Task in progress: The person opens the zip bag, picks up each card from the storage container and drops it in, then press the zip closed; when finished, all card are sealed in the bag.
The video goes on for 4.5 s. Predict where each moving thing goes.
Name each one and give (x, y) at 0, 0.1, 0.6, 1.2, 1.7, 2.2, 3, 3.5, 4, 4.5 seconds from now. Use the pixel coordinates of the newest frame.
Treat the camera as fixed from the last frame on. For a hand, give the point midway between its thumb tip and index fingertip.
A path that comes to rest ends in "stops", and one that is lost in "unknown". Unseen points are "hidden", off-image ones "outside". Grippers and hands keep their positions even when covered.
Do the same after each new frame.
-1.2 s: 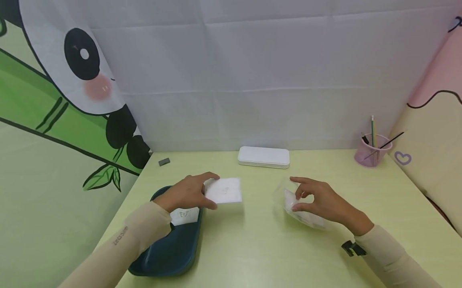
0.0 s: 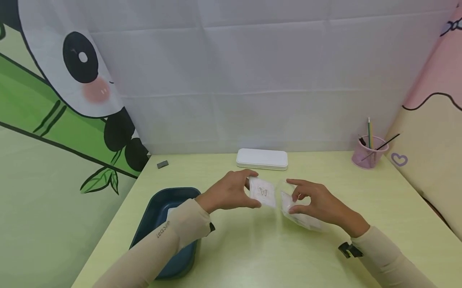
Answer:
white card with butterfly drawing: (262, 192) (264, 192) (269, 194) (275, 198) (279, 197) (283, 205) hidden hidden hidden hidden
left hand: (253, 190) (254, 189) (259, 192) (264, 196) (262, 199) (262, 205) (224, 197) (185, 198) (172, 223) (171, 221)

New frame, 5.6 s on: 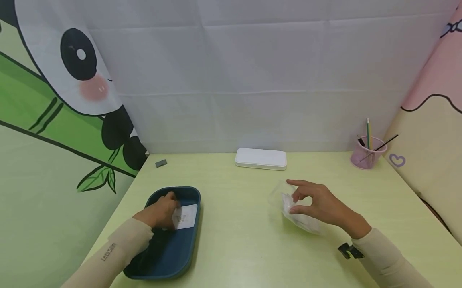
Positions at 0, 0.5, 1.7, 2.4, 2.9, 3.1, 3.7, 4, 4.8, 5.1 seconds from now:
white card with small drawing: (183, 217) (182, 217) (184, 193) (235, 192) (262, 191) (267, 198) (273, 201) (275, 203) (281, 206) (283, 208)
left hand: (172, 219) (174, 220) (176, 193) (225, 192) (251, 194) (255, 201) (255, 206) (259, 207) (262, 211) (265, 214)

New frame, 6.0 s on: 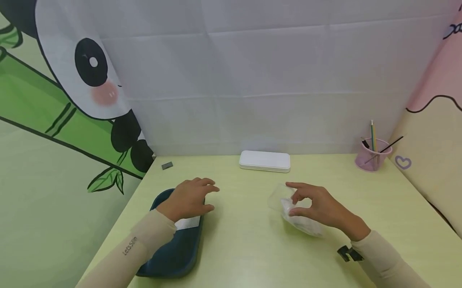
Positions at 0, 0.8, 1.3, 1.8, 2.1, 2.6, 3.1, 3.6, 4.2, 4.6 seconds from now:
plain white card: (187, 222) (187, 222) (187, 222) (187, 214) (188, 215) (184, 204) (195, 191) (231, 188) (266, 197) (274, 202)
left hand: (210, 199) (183, 219) (179, 220) (179, 219) (179, 221) (173, 210) (186, 195) (224, 192) (253, 200) (257, 205)

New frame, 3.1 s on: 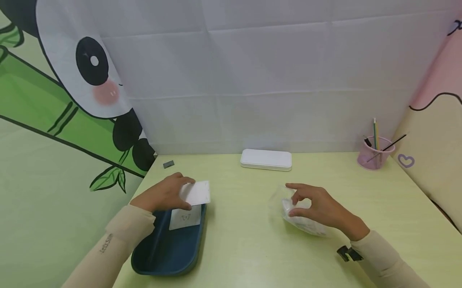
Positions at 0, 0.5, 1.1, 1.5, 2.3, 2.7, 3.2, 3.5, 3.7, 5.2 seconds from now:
plain white card: (196, 193) (235, 191) (267, 197) (275, 202) (282, 203) (283, 205) (289, 207) hidden hidden hidden
left hand: (188, 194) (226, 191) (254, 199) (259, 204) (266, 206) (263, 209) (270, 216) (257, 210) (243, 207) (179, 218)

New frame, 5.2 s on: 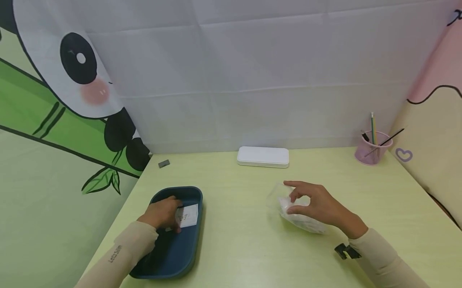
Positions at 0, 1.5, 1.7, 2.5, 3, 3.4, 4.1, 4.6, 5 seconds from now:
white card with small drawing: (185, 217) (183, 215) (181, 214) (189, 194) (231, 193) (255, 199) (270, 203) (268, 202) (279, 209)
left hand: (176, 218) (176, 217) (175, 215) (183, 194) (225, 192) (248, 197) (260, 204) (250, 203) (263, 211)

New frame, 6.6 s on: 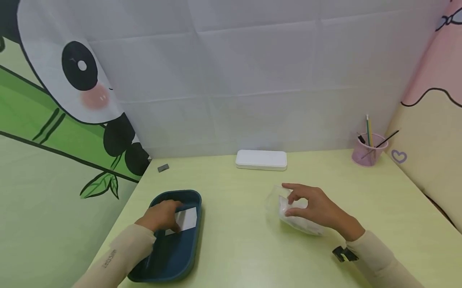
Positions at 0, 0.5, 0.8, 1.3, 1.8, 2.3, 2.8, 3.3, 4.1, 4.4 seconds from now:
plain white card: (183, 220) (183, 220) (183, 220) (184, 220) (181, 222) (180, 223) (172, 217) (189, 206) (243, 204) (256, 206)
left hand: (176, 218) (174, 223) (175, 221) (175, 224) (174, 223) (175, 222) (168, 215) (186, 202) (238, 200) (248, 206)

